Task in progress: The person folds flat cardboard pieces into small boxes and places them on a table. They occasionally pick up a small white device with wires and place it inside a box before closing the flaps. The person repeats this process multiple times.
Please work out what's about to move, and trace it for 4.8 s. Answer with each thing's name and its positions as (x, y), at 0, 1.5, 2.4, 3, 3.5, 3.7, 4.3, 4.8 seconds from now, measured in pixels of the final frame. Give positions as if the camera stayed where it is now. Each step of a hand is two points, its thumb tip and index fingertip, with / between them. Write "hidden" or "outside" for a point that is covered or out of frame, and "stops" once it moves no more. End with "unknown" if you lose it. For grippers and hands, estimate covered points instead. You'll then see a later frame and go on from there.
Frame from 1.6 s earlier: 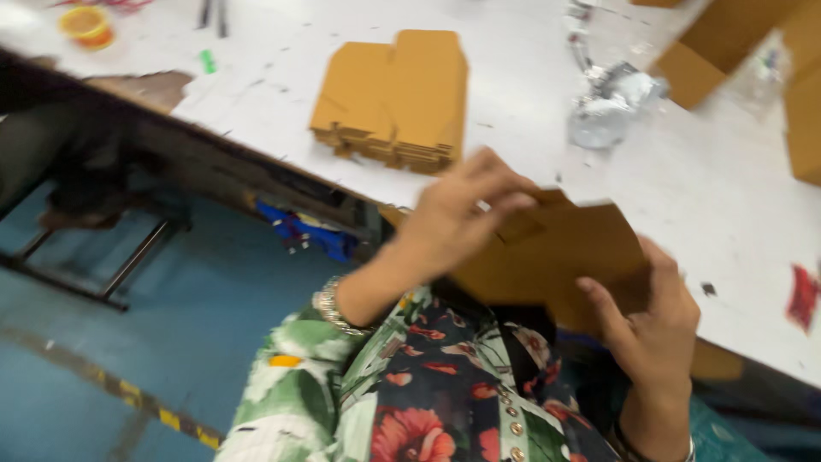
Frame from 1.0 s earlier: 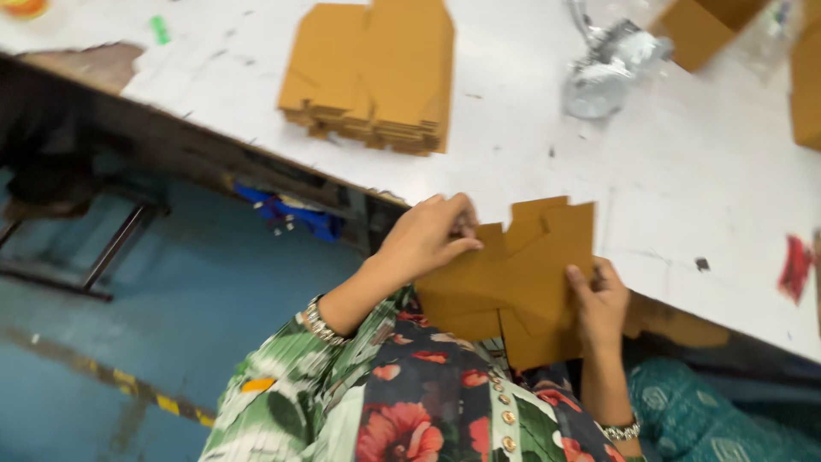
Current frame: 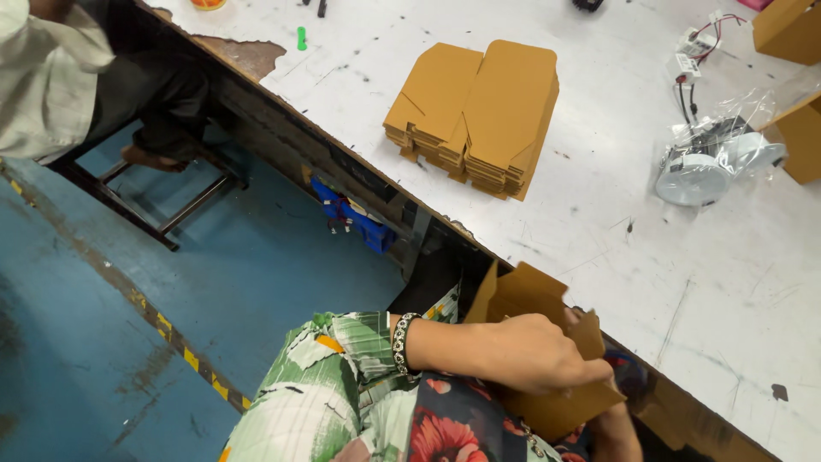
brown cardboard folding box: (539, 340) (600, 359) (592, 368) (577, 365) (580, 366) (576, 364) (570, 365) (543, 359)
left hand: (569, 383)/(595, 371) (530, 363)/(540, 297) (518, 363)/(538, 350) (510, 351)/(536, 363) (526, 371)/(549, 339) (526, 367)/(550, 336) (511, 364)/(540, 342) (485, 330)/(499, 310)
right hand: (578, 351)/(564, 316) (572, 392)/(607, 350) (560, 387)/(583, 352) (559, 408)/(568, 350) (539, 387)/(559, 343) (536, 384)/(557, 342) (539, 380)/(553, 339) (563, 388)/(564, 367)

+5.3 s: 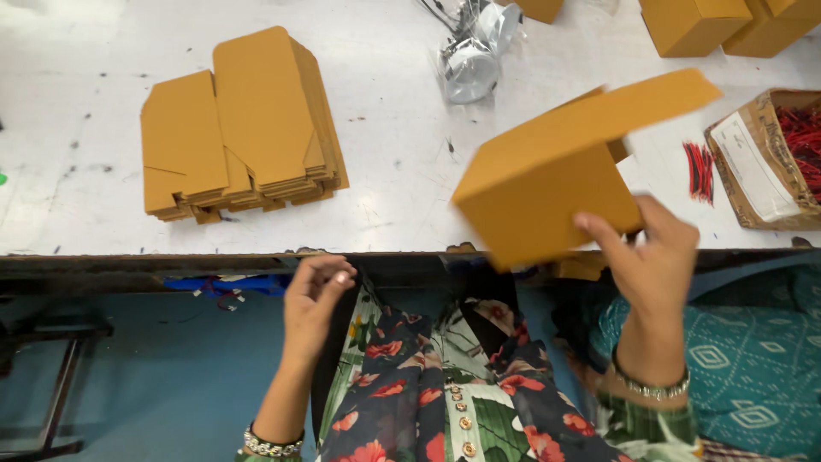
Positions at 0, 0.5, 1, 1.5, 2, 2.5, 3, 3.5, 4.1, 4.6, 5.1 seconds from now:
brown cardboard folding box: (558, 180) outside (529, 123) stops
brown cardboard folding box: (233, 122) (233, 122) (233, 122) (230, 124) (307, 84) (423, 287) (438, 278) (430, 292) (434, 280) (436, 275) (409, 317)
left hand: (345, 275)/(342, 261) (341, 294)/(341, 278) (203, 190)/(147, 169) (201, 174)/(140, 165) (225, 117)/(195, 83) (414, 258)/(425, 234) (395, 265)/(382, 228) (406, 285)/(402, 270) (441, 308)/(428, 294) (442, 306)/(439, 262) (376, 292)/(383, 264)
right hand: (582, 215)/(601, 207) (534, 74)/(567, 25) (445, 224)/(444, 215) (440, 219)/(441, 211) (450, 211)/(452, 199) (463, 271)/(466, 253) (483, 264)/(483, 261) (461, 278)/(471, 251) (420, 323)/(467, 243) (418, 312)/(476, 238) (464, 367)/(443, 270)

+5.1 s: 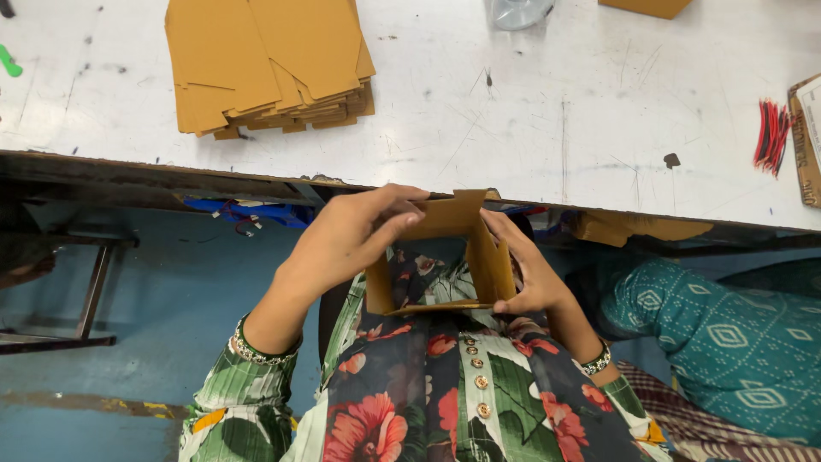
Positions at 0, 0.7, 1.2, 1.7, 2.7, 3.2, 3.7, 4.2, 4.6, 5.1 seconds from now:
brown cardboard folding box: (439, 254) (447, 266) (441, 271) (450, 267) (461, 273) (463, 275) (463, 287) (455, 284) (458, 268) (455, 261)
left hand: (413, 220)/(422, 192) (436, 246)/(437, 240) (440, 270)/(441, 268) (400, 191)/(412, 173) (420, 275)/(425, 219) (431, 277)/(428, 221) (433, 287)/(426, 234) (434, 287)/(421, 233) (441, 305)/(415, 222) (435, 260)/(413, 219)
right hand: (492, 309)/(479, 210) (493, 314)/(481, 219) (492, 317)/(482, 218) (498, 313)/(492, 219) (499, 332)/(481, 269) (532, 271)/(485, 280) (524, 299)/(488, 229) (471, 280)/(483, 240) (481, 262)/(488, 237) (446, 312)/(453, 252)

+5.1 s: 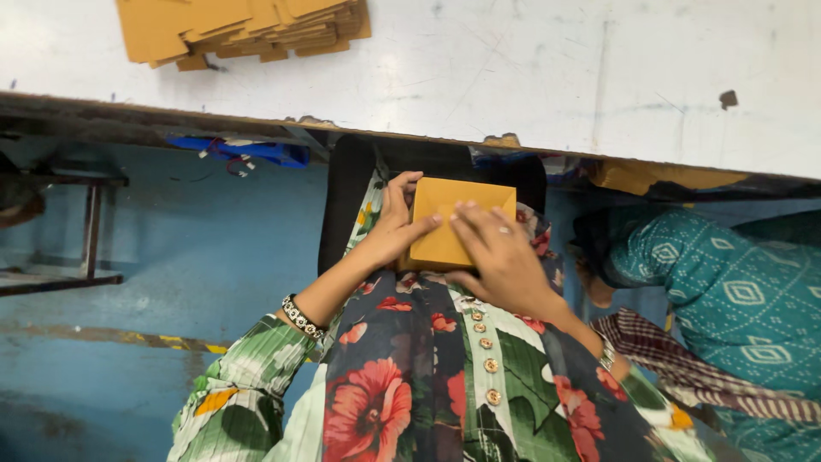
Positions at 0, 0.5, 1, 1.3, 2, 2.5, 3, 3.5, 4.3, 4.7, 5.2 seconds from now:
brown cardboard folding box: (459, 225) (459, 225) (457, 225) (455, 224) (459, 225) (430, 226) (537, 97) (538, 67) (555, 31) outside (492, 8)
left hand: (437, 222)/(413, 175) (431, 216)/(415, 177) (431, 217)/(413, 177) (426, 216)/(410, 176) (429, 220)/(410, 177) (391, 204)/(381, 165) (295, 167)/(274, 125) (333, 175)/(337, 159) (417, 201)/(420, 175) (369, 190)/(369, 164) (425, 157)/(352, 12)
right hand: (448, 281)/(456, 217) (450, 269)/(447, 238) (449, 268)/(448, 233) (440, 270)/(433, 236) (442, 271)/(445, 231) (501, 227)/(518, 181) (573, 190)/(590, 185) (560, 151)/(542, 148) (516, 139)/(635, 77) (625, 64)/(766, 13) (570, 61)/(581, 9)

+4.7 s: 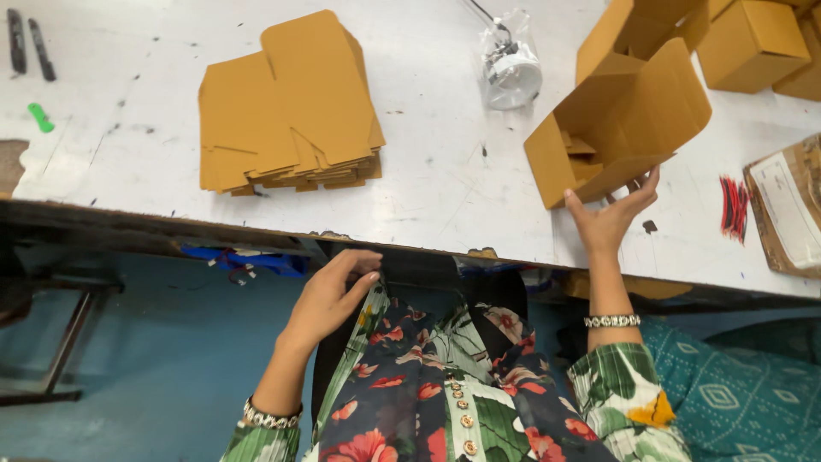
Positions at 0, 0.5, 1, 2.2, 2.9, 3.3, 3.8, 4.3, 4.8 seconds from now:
brown cardboard folding box: (609, 131) (469, 153) (427, 167) (430, 164) (446, 151) (460, 146) (458, 159) stops
white device with wires: (511, 74) (511, 74) (511, 74) (509, 122) (607, 163) (435, 133) (436, 179) (440, 173) (447, 176)
left hand: (375, 277)/(375, 257) (421, 252)/(373, 153) (384, 198)/(349, 156) (391, 196)/(372, 170) (398, 150)/(359, 122) (391, 143)/(394, 130) (401, 153)/(397, 143) (476, 189)/(484, 183) (477, 203)/(485, 204)
right hand: (568, 193)/(653, 165) (527, 189)/(531, 157) (515, 155)/(510, 143) (501, 160)/(515, 99) (550, 217)/(575, 152) (431, 172)/(464, 93) (455, 208)/(467, 171) (585, 169)/(595, 161) (538, 242)/(566, 235)

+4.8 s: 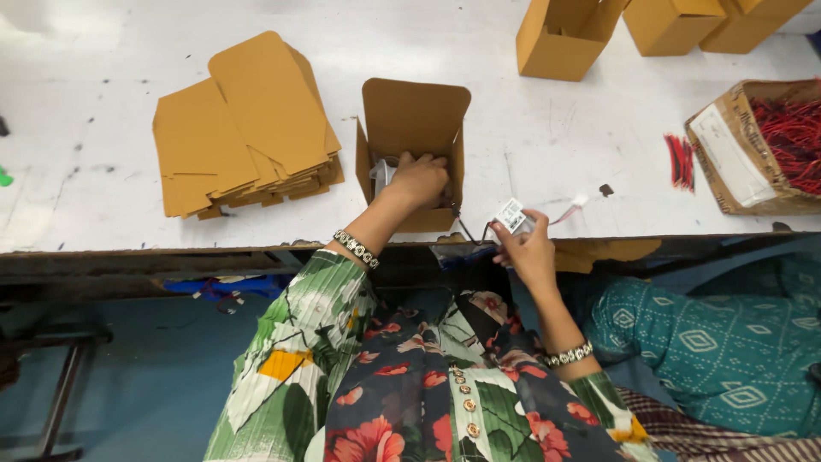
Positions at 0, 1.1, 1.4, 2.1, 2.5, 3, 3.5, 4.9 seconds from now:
brown cardboard folding box: (413, 160) (408, 153) (418, 156) (431, 152) (431, 155) (437, 152) (429, 157) (428, 158)
white device with wires: (395, 178) (405, 182) (403, 184) (402, 183) (405, 187) (413, 191) (411, 187) (429, 186)
left hand: (435, 200)/(443, 199) (369, 165)/(372, 166) (380, 170)/(379, 149) (376, 176)/(370, 154) (391, 194)/(371, 156) (396, 200)/(369, 155) (392, 194)/(373, 150) (395, 159)/(401, 156)
right hand: (498, 227)/(525, 216) (486, 203)/(514, 176) (539, 171)/(557, 137) (393, 162)/(389, 121) (398, 171)/(372, 127) (399, 171)/(362, 145) (402, 161)/(396, 138) (506, 184)/(503, 175)

